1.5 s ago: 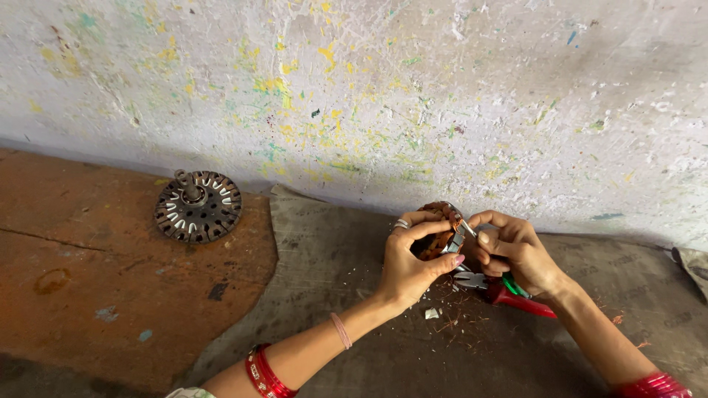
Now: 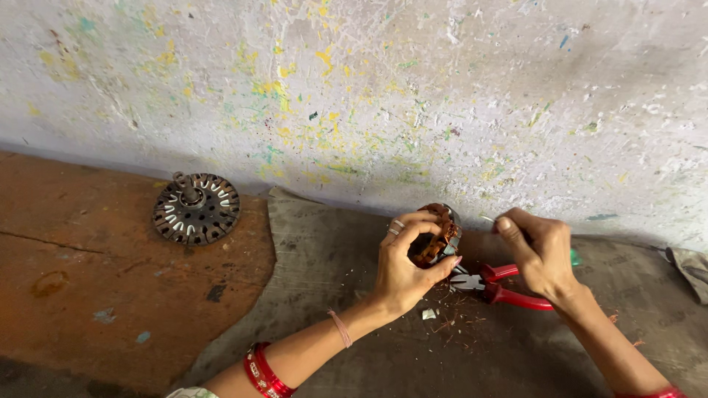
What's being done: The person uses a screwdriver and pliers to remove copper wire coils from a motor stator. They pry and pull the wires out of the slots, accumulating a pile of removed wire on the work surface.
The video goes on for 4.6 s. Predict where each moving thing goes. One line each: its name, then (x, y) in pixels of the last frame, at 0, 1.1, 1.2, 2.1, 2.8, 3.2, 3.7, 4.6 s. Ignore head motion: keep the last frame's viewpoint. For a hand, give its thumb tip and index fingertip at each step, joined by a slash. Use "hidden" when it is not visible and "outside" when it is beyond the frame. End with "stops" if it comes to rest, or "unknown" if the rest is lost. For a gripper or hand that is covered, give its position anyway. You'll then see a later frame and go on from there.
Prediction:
green-handled screwdriver: (542, 244) (524, 250) (511, 255) (525, 259) (535, 279) (544, 294) stops
left hand: (456, 260)/(440, 234) (456, 256)/(440, 234) (456, 254)/(440, 234) (458, 256)/(446, 221) (453, 257)/(441, 227) (456, 255)/(447, 211) (451, 255)/(445, 227) (463, 237)/(439, 244)
right hand: (499, 220)/(496, 227) (476, 236)/(472, 238) (468, 239)/(469, 240) (475, 251)/(475, 260) (460, 245)/(454, 223) (462, 242)/(468, 229) (464, 242)/(467, 228) (463, 243)/(464, 234)

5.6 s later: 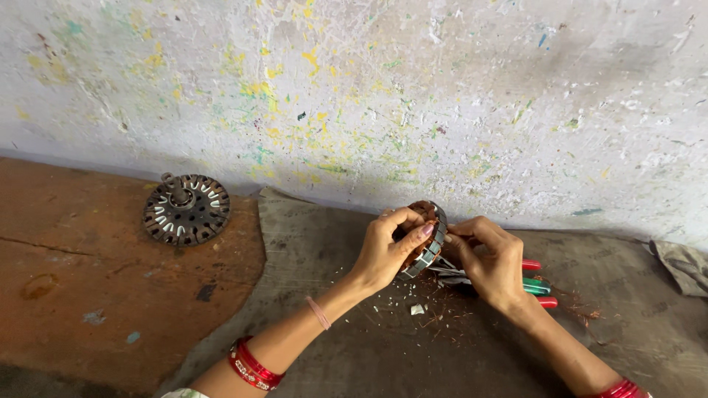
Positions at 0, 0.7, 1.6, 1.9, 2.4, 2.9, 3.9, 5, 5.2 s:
motor stator with copper windings: (420, 239) (421, 239) (420, 239) (419, 241) (419, 240) (426, 238) (423, 242) (411, 257) (411, 257)
small copper wire coil: hidden hidden hidden hidden hidden hidden (458, 167) (449, 185) (441, 193)
left hand: (428, 230)/(428, 236) (430, 230)/(429, 235) (436, 233)/(430, 244) (424, 226)/(425, 234) (416, 216)/(407, 244) (452, 270)/(415, 225) (448, 286)/(430, 199) (434, 163)/(442, 166) (427, 183)/(426, 178)
right hand: (450, 238)/(452, 229) (453, 234)/(451, 223) (421, 269)/(446, 208) (417, 272)/(445, 206) (423, 265)/(440, 209) (434, 239)/(433, 221) (457, 173)/(451, 186) (459, 201)/(451, 196) (461, 202)/(459, 195)

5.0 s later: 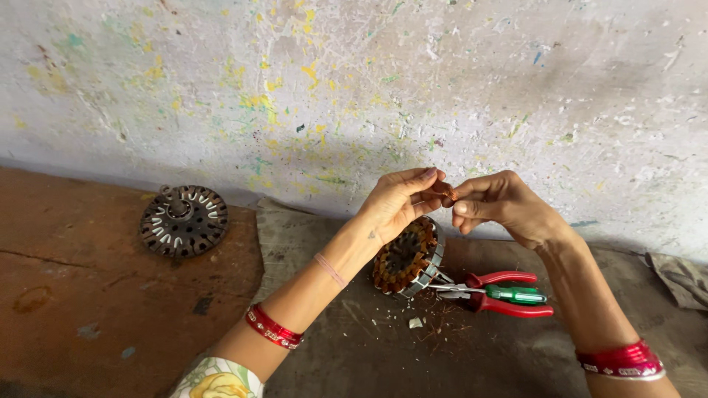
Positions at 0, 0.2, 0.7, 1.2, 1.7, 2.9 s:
small copper wire coil: (446, 195) (439, 203) (440, 192) (439, 179) (445, 199) (437, 209)
left hand: (431, 174)/(439, 177) (426, 193)/(424, 189) (450, 199)/(447, 199) (442, 185)/(445, 186) (455, 205)/(450, 202) (451, 199)/(449, 199)
right hand: (456, 209)/(448, 205) (457, 210)/(456, 204) (473, 175)/(461, 174) (471, 173)/(464, 182) (466, 174)/(465, 182) (457, 186)/(454, 187)

